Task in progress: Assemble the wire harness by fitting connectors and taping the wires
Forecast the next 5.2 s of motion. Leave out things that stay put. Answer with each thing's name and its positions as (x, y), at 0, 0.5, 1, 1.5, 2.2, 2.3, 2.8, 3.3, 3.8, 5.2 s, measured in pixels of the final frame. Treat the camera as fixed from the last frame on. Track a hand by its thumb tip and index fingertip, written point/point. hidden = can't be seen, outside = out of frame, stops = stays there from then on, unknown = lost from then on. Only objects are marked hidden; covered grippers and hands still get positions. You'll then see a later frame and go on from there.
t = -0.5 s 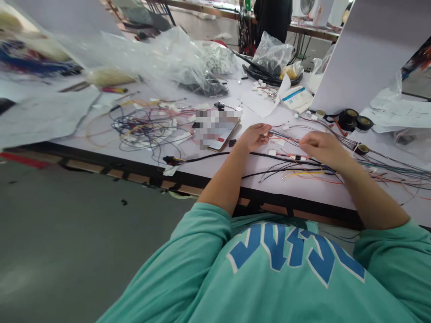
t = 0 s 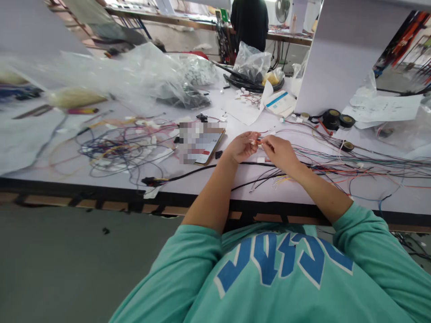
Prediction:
multicolored wire bundle with connector: (317, 156) (315, 155) (316, 155) (317, 156) (316, 156) (316, 156) (317, 155) (317, 155) (317, 154) (308, 156)
left hand: (258, 135)/(258, 135) (259, 134)/(260, 134) (261, 134)/(261, 135) (265, 135)/(263, 137) (266, 136)/(263, 137) (267, 136)/(264, 137) (267, 135)/(264, 137) (268, 137)/(266, 138) (264, 131)/(262, 135) (259, 135)/(256, 137)
right hand: (263, 145)/(259, 148) (271, 146)/(268, 148) (270, 148)/(270, 151) (269, 148)/(268, 150) (269, 147)/(267, 149) (269, 147)/(267, 150) (269, 147)/(267, 151) (267, 147)/(266, 152) (265, 144)/(265, 141) (299, 156)/(298, 162)

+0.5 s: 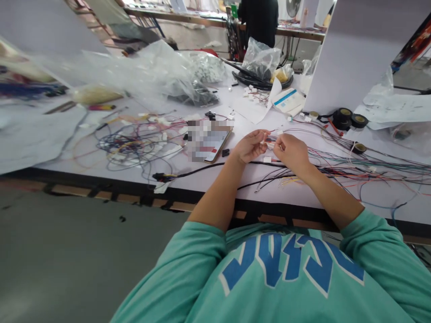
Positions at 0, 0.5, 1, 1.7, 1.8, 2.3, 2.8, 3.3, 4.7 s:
left hand: (266, 134)/(267, 134) (268, 133)/(268, 134) (272, 135)/(269, 136) (273, 136)/(270, 137) (274, 136)/(270, 137) (274, 135)/(271, 137) (275, 137)/(273, 138) (272, 131)/(269, 135) (266, 134)/(263, 137)
right hand: (277, 146)/(274, 148) (277, 148)/(276, 151) (276, 148)/(274, 150) (276, 147)/(273, 149) (276, 147)/(273, 149) (276, 147)/(274, 151) (274, 147)/(272, 152) (272, 144)/(272, 141) (306, 157)/(305, 163)

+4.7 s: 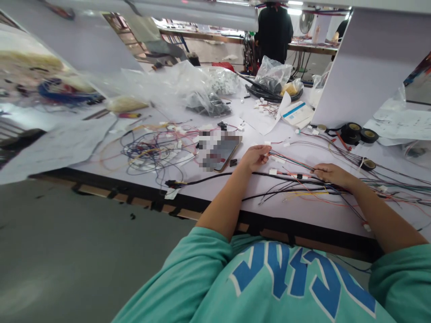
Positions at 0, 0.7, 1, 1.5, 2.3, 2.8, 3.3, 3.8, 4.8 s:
right hand: (313, 172)/(311, 177) (312, 173)/(310, 177) (312, 174)/(311, 179) (312, 176)/(309, 180) (312, 174)/(312, 180) (312, 174)/(312, 180) (312, 174)/(312, 181) (313, 170)/(310, 175) (359, 191)/(356, 195)

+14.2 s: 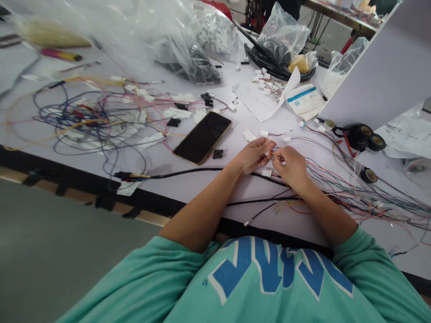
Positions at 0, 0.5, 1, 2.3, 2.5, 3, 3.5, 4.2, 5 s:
multicolored wire bundle with connector: (329, 178) (329, 178) (329, 178) (332, 181) (333, 179) (327, 185) (328, 189) (329, 183) (332, 186)
thin dark wire pair with white plug: (329, 150) (329, 150) (329, 150) (329, 150) (329, 150) (329, 150) (329, 150) (326, 154) (329, 170)
left hand: (278, 141)/(274, 147) (278, 142)/(275, 147) (278, 142)/(275, 147) (273, 140)/(270, 144) (271, 140)/(270, 144) (270, 142)/(269, 144) (272, 147)/(267, 150) (271, 160)/(268, 154) (284, 160)/(280, 157)
right hand: (276, 157)/(274, 161) (275, 158)/(273, 162) (273, 159)/(271, 164) (280, 162)/(281, 169) (281, 164)/(284, 169) (304, 177)/(306, 179) (311, 183)/(308, 184) (305, 145)/(302, 146) (350, 168)/(353, 168)

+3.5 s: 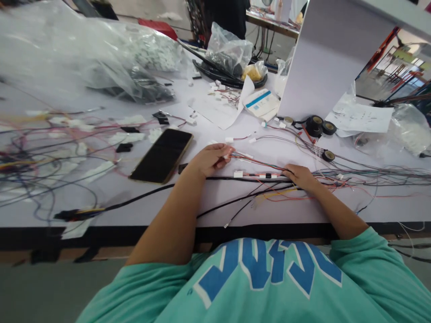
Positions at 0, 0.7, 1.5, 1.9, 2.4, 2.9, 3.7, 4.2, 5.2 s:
short white wires: (319, 153) (319, 153) (316, 157) (319, 169) (344, 192) (339, 200) (339, 200) (339, 200) hidden
small black tape roll: (328, 156) (328, 156) (328, 156) (328, 156) (328, 156) (328, 156) (329, 148) (330, 144) (330, 140)
thin dark wire pair with white plug: (293, 144) (291, 145) (295, 157) (298, 157) (299, 158) (301, 162) (298, 152) (297, 153) (292, 158)
left hand: (236, 148)/(232, 152) (237, 160)/(233, 155) (249, 157)/(246, 156) (248, 157)/(245, 156) (247, 156)/(244, 157) (251, 163)/(248, 160) (245, 155)/(244, 152) stops
right hand: (283, 173)/(281, 175) (270, 140)/(269, 142) (313, 152)/(316, 151) (315, 157)/(315, 145) (365, 191)/(370, 193) (369, 204)/(371, 216) unknown

